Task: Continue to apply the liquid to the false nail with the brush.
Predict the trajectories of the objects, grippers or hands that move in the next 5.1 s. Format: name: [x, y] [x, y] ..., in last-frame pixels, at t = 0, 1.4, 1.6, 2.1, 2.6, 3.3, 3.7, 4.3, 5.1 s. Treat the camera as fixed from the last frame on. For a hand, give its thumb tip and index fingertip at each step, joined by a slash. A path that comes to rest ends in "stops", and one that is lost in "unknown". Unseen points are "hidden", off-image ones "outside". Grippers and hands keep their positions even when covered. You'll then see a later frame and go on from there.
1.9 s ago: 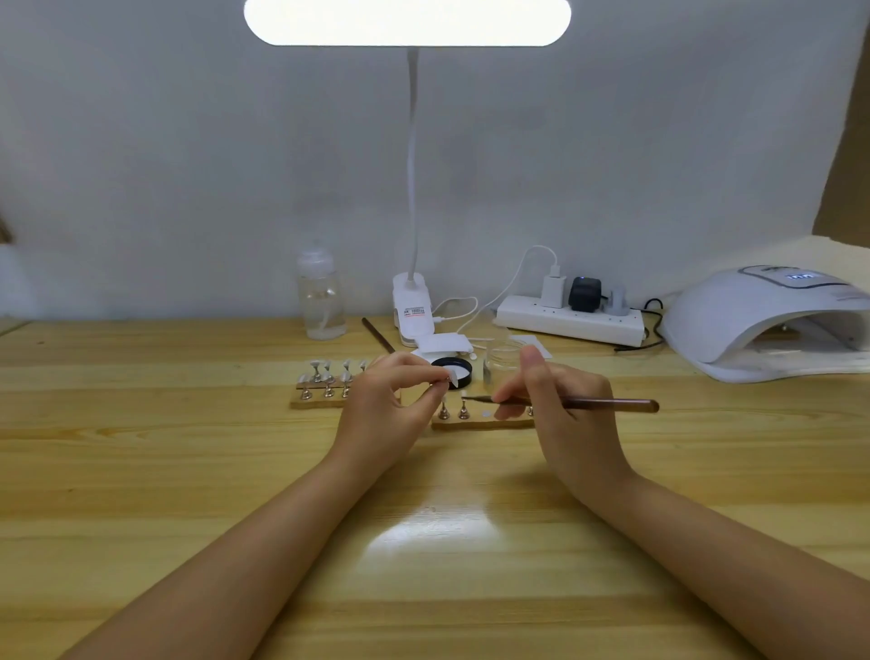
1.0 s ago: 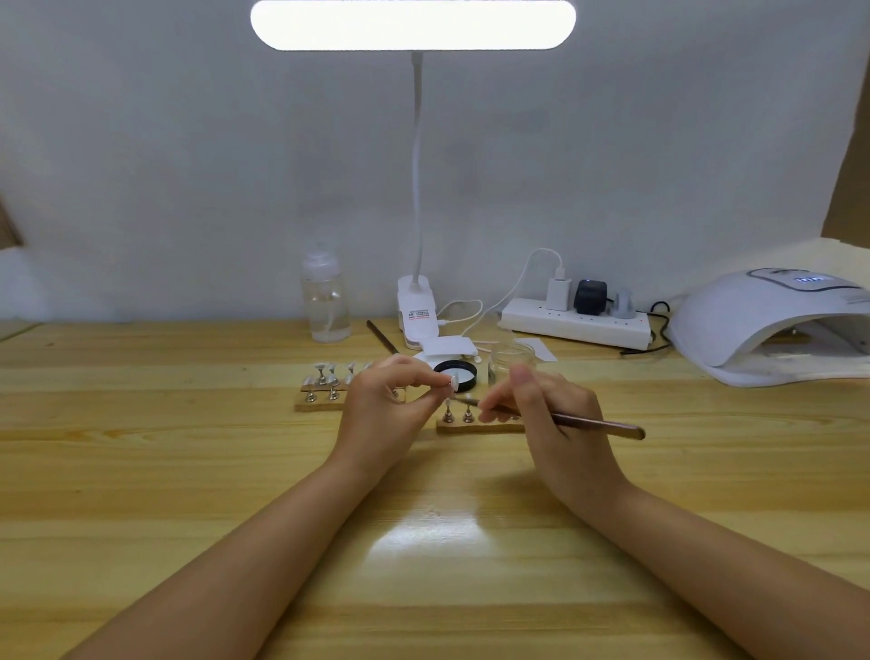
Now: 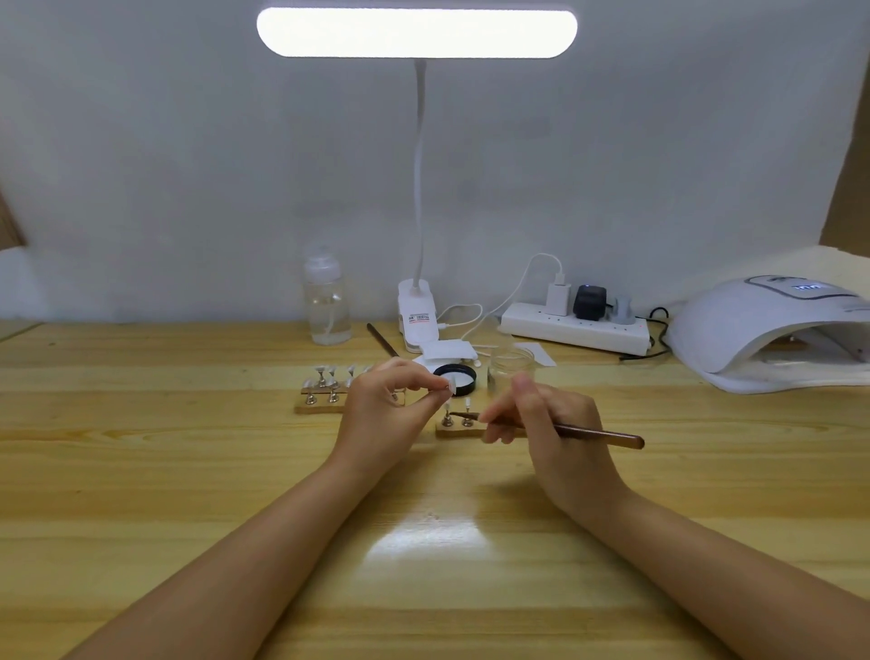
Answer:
brown nail brush: [548, 429] [554, 419] [546, 415] [541, 413] [551, 419] [550, 414] [551, 423] [525, 416] [533, 414]
false nail on metal holder: [451, 386] [448, 388] [450, 388] [449, 389] [448, 387] [445, 379] [445, 379] [465, 388] [491, 411]
left hand: [451, 394]/[455, 380] [451, 393]/[451, 387] [452, 393]/[453, 387] [453, 392]/[453, 385] [452, 391]/[453, 385] [444, 381]/[454, 369] [444, 384]/[449, 357] [464, 401]/[474, 380] [473, 416]/[459, 393]
right hand: [514, 373]/[475, 407] [521, 359]/[482, 406] [518, 363]/[478, 399] [506, 357]/[477, 394] [513, 360]/[480, 397] [515, 363]/[481, 383] [507, 366]/[478, 405] [463, 397]/[473, 373] [485, 402]/[489, 387]

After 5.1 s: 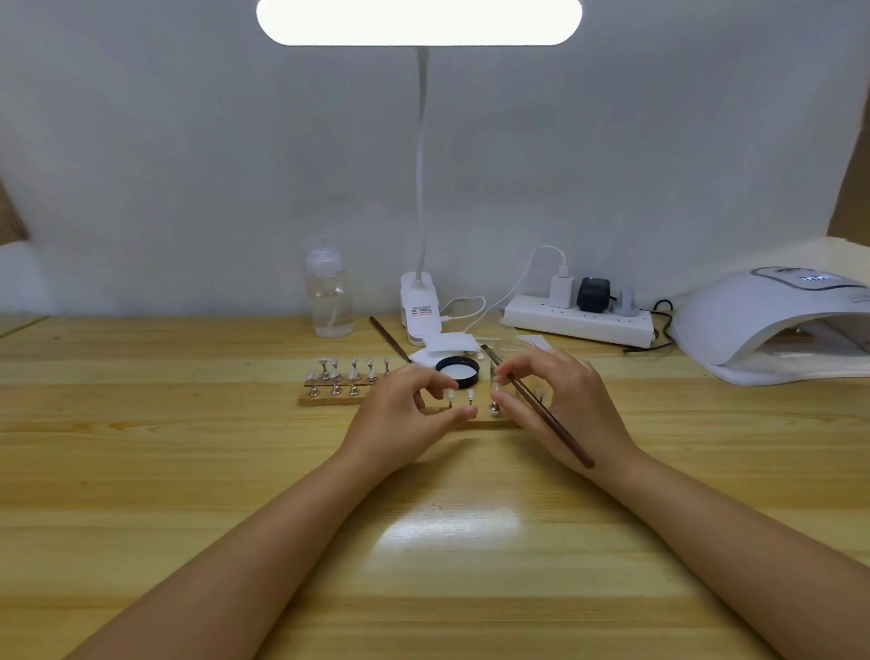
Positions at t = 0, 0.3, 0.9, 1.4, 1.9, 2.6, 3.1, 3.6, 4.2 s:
brown nail brush: [537, 406] [544, 405] [536, 418] [547, 416] [557, 415] [558, 409] [551, 411] [529, 416] [573, 309]
false nail on metal holder: [515, 407] [515, 407] hidden hidden hidden [515, 404] [513, 387] [477, 385] [452, 370]
left hand: [476, 407]/[463, 384] [462, 406]/[457, 403] [461, 409]/[459, 405] [460, 410]/[461, 405] [460, 408]/[461, 406] [474, 414]/[461, 396] [476, 414]/[459, 369] [475, 392]/[486, 381] [451, 379]/[458, 372]
right hand: [489, 393]/[493, 378] [486, 379]/[498, 377] [480, 376]/[479, 415] [496, 363]/[484, 412] [489, 362]/[488, 413] [509, 398]/[509, 384] [500, 389]/[507, 374] [470, 395]/[478, 369] [524, 308]/[537, 328]

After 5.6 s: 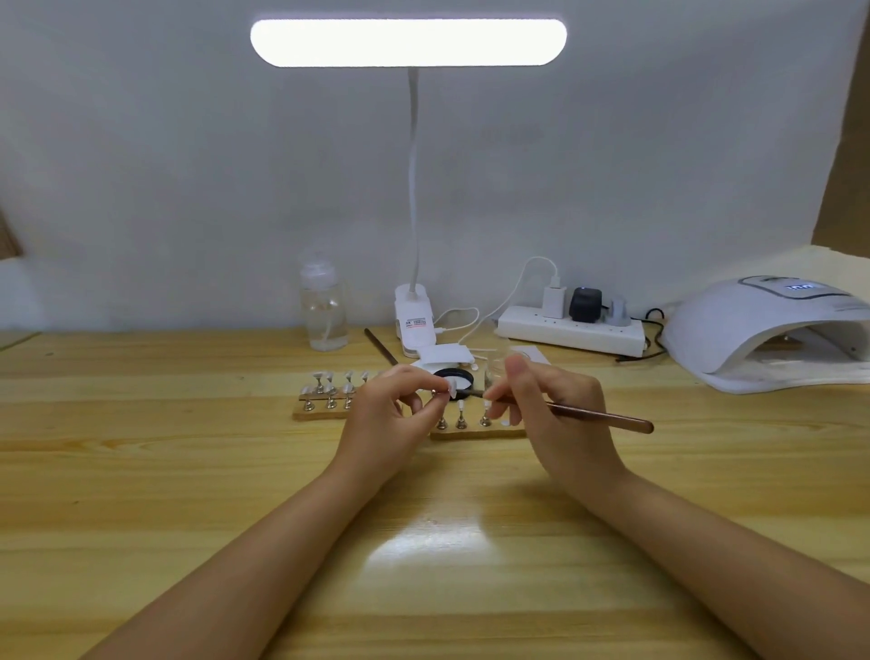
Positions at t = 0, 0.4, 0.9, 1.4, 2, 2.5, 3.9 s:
right hand: [497, 352]/[480, 389] [508, 352]/[478, 390] [512, 349]/[484, 398] [512, 354]/[480, 401] [519, 347]/[485, 402] [501, 344]/[475, 395] [507, 354]/[480, 404]

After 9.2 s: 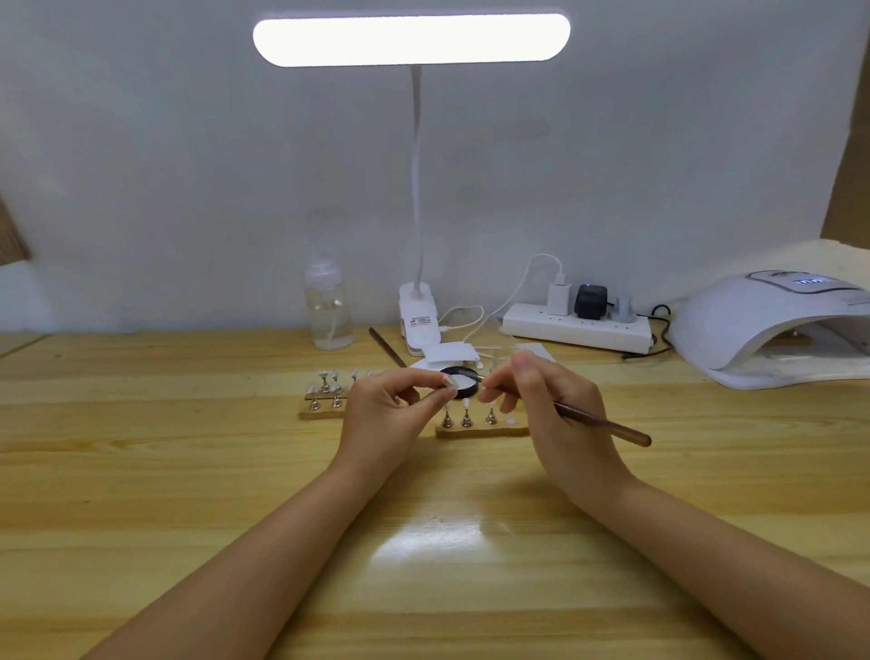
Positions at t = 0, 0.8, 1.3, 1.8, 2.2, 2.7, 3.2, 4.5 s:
brown nail brush: [555, 407] [531, 407] [535, 418] [564, 413] [581, 401] [580, 406] [572, 416] [616, 319]
false nail on metal holder: [450, 384] [463, 392] [477, 389] [514, 408] [507, 413] stops
false nail on metal holder: hidden hidden [537, 409] [537, 409] [537, 409] [534, 412] [532, 411] [462, 384]
left hand: [454, 392]/[458, 380] [465, 402]/[470, 386] [478, 408]/[483, 381] [478, 421]/[462, 337] [472, 423]/[468, 351] [466, 422]/[463, 361] [468, 419]/[459, 361] [458, 394]/[465, 379]
right hand: [510, 345]/[478, 387] [456, 409]/[468, 369] [468, 390]/[482, 370] [509, 399]/[513, 384] [521, 373]/[524, 368] [526, 411]/[529, 397] [527, 409]/[528, 397] [564, 291]/[542, 323]

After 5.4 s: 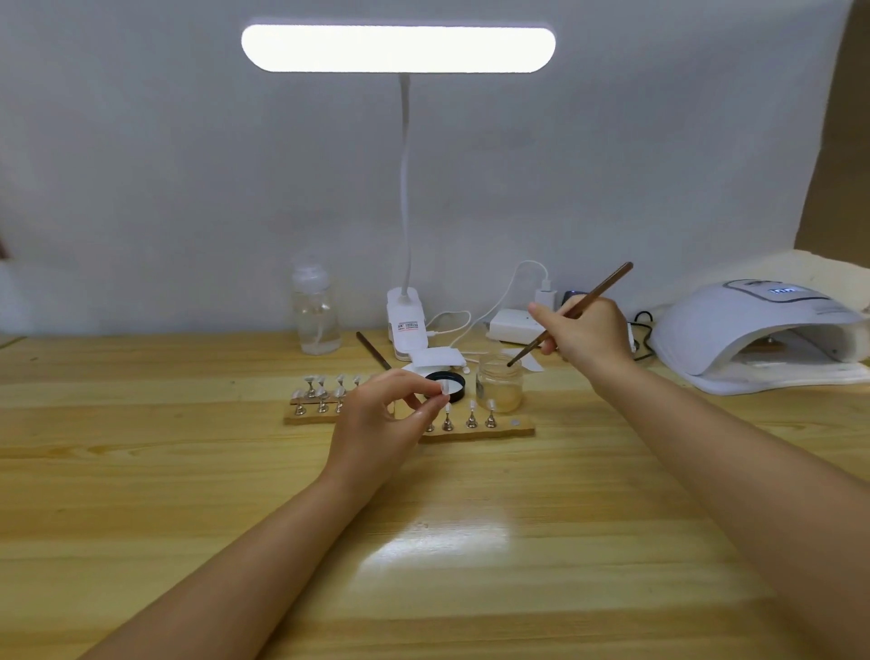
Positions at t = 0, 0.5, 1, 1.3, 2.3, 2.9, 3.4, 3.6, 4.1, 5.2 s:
brown nail brush: [571, 314] [590, 323] [543, 393] [537, 397] [544, 401] [539, 401] [543, 395] [550, 395] [540, 407] [542, 404]
right hand: [532, 299]/[544, 330] [546, 289]/[547, 321] [498, 338]/[473, 383] [492, 343]/[467, 386] [497, 347]/[471, 394] [492, 345]/[469, 392] [504, 348]/[475, 404] [512, 341]/[479, 387] [493, 353]/[467, 401] [497, 344]/[472, 398]

